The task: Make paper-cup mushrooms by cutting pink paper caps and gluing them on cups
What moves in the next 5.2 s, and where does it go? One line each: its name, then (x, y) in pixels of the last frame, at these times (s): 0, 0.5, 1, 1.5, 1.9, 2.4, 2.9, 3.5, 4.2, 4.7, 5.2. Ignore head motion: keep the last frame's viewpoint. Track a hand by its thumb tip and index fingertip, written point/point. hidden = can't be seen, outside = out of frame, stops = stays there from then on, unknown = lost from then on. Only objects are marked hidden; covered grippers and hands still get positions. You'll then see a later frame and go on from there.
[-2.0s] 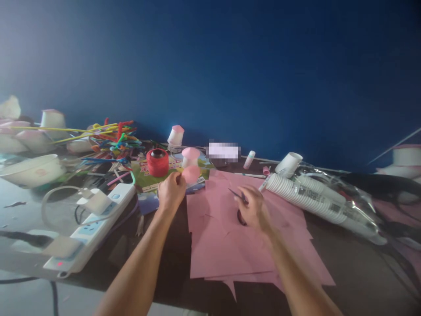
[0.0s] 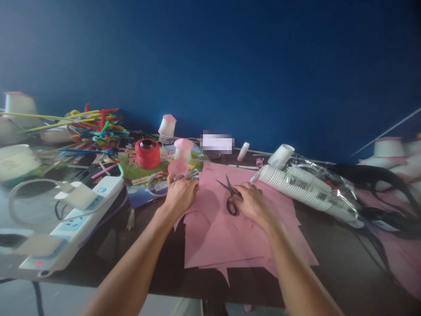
black-handled scissors: (232, 195) (254, 188) (255, 191) (255, 194) (272, 177) (232, 192) (228, 195) (228, 196) (228, 193) (231, 197) (231, 197)
pink paper sheet with scalloped cut edge: (216, 195) (217, 189) (215, 171) (216, 194) (227, 201) (218, 202) stops
left hand: (195, 186)/(197, 191) (184, 179)/(185, 183) (174, 168)/(174, 170) (198, 177)/(196, 180) (207, 194)/(204, 197) (202, 186)/(204, 188) unknown
right hand: (233, 198)/(232, 189) (256, 190)/(254, 186) (255, 191)/(253, 186) (256, 192)/(251, 187) (269, 174)/(267, 169) (236, 196)/(229, 191) (233, 198)/(227, 194) (233, 198)/(226, 195) (233, 197)/(227, 193) (239, 188)/(232, 184) (233, 191)/(228, 189)

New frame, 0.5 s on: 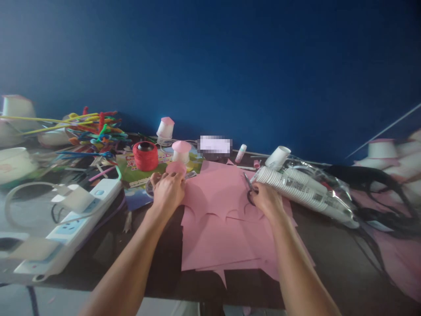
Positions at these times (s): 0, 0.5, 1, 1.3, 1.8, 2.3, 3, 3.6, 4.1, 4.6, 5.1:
black-handled scissors: (251, 190) (252, 192) (251, 195) (268, 179) (229, 193) (226, 197) (226, 197) (225, 194) (228, 198) stops
pink paper sheet with scalloped cut edge: (214, 190) (212, 173) (213, 196) (225, 203) (216, 205) stops
left hand: (182, 181)/(183, 184) (172, 170)/(172, 172) (196, 179)/(194, 182) (204, 196)/(201, 199) (199, 187)/(202, 190) unknown
right hand: (253, 192)/(252, 187) (252, 193)/(251, 187) (253, 194)/(249, 189) (266, 175)/(264, 170) (234, 197)/(227, 192) (231, 200)/(224, 196) (230, 200)/(224, 196) (231, 199)/(224, 195) (237, 190)/(230, 186) (231, 193)/(226, 190) (232, 192)/(226, 179)

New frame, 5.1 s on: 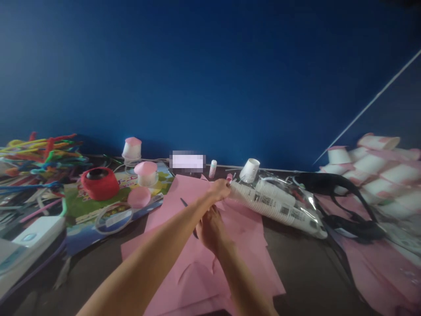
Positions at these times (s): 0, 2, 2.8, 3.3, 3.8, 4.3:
white paper cup: (234, 189) (163, 217) (164, 217) (161, 234) (160, 248) (160, 248)
white marker with pink tip: hidden hidden (221, 196) (202, 196) (192, 204) (199, 211)
small white marker cap: hidden hidden (209, 193) (180, 197) (166, 211) (173, 215)
left hand: (230, 190)/(230, 192) (165, 221)/(168, 192) (165, 221)/(169, 194) (162, 216)/(166, 194) (165, 212)/(174, 205) (171, 217)/(174, 217)
right hand: (199, 218)/(193, 203) (213, 206)/(217, 194) (225, 202)/(225, 197) (219, 194)/(217, 196) (202, 204)/(197, 199) (186, 213)/(184, 208)

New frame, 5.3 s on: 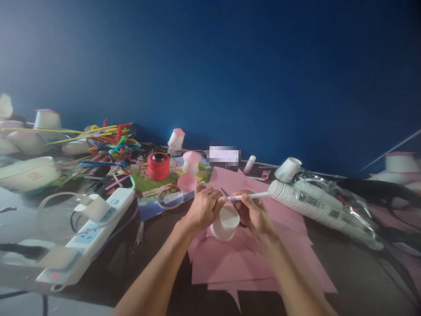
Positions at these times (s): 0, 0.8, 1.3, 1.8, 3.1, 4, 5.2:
white paper cup: (226, 222) (226, 222) (226, 222) (227, 221) (235, 209) stops
white marker with pink tip: (249, 197) (249, 195) (269, 196) (247, 210) (270, 197) stops
small white marker cap: hidden hidden (206, 180) (208, 193) hidden hidden hidden
left hand: (226, 196)/(223, 205) (224, 195)/(221, 201) (206, 181)/(208, 185) (209, 188)/(214, 188) (236, 209)/(235, 195) (237, 218)/(229, 191) (236, 216)/(235, 195)
right hand: (242, 194)/(237, 195) (246, 191)/(240, 192) (258, 192)/(254, 181) (231, 221)/(232, 196) (257, 193)/(257, 188) (255, 194)/(250, 200) (257, 193)/(251, 201)

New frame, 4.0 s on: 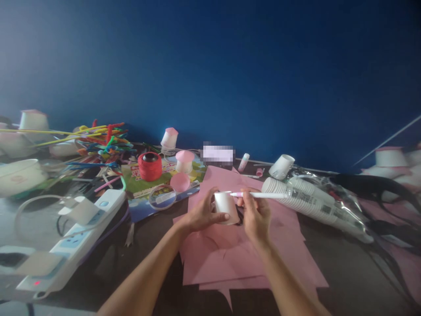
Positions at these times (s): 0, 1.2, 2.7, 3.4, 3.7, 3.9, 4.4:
left hand: (228, 218)/(221, 190) (227, 216)/(227, 194) (226, 208)/(221, 189) (227, 210)/(226, 194) stops

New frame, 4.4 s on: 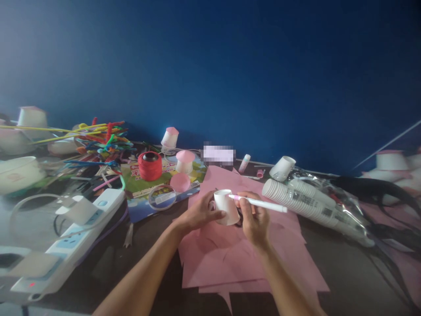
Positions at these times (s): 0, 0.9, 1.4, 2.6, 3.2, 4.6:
white marker with pink tip: (259, 204) (262, 200) (262, 199) (262, 196) (261, 195) (254, 205)
right hand: (243, 200)/(238, 197) (247, 197)/(242, 195) (249, 195)/(243, 194) (250, 193)/(245, 192) (249, 192)/(244, 192) (238, 202)/(233, 202)

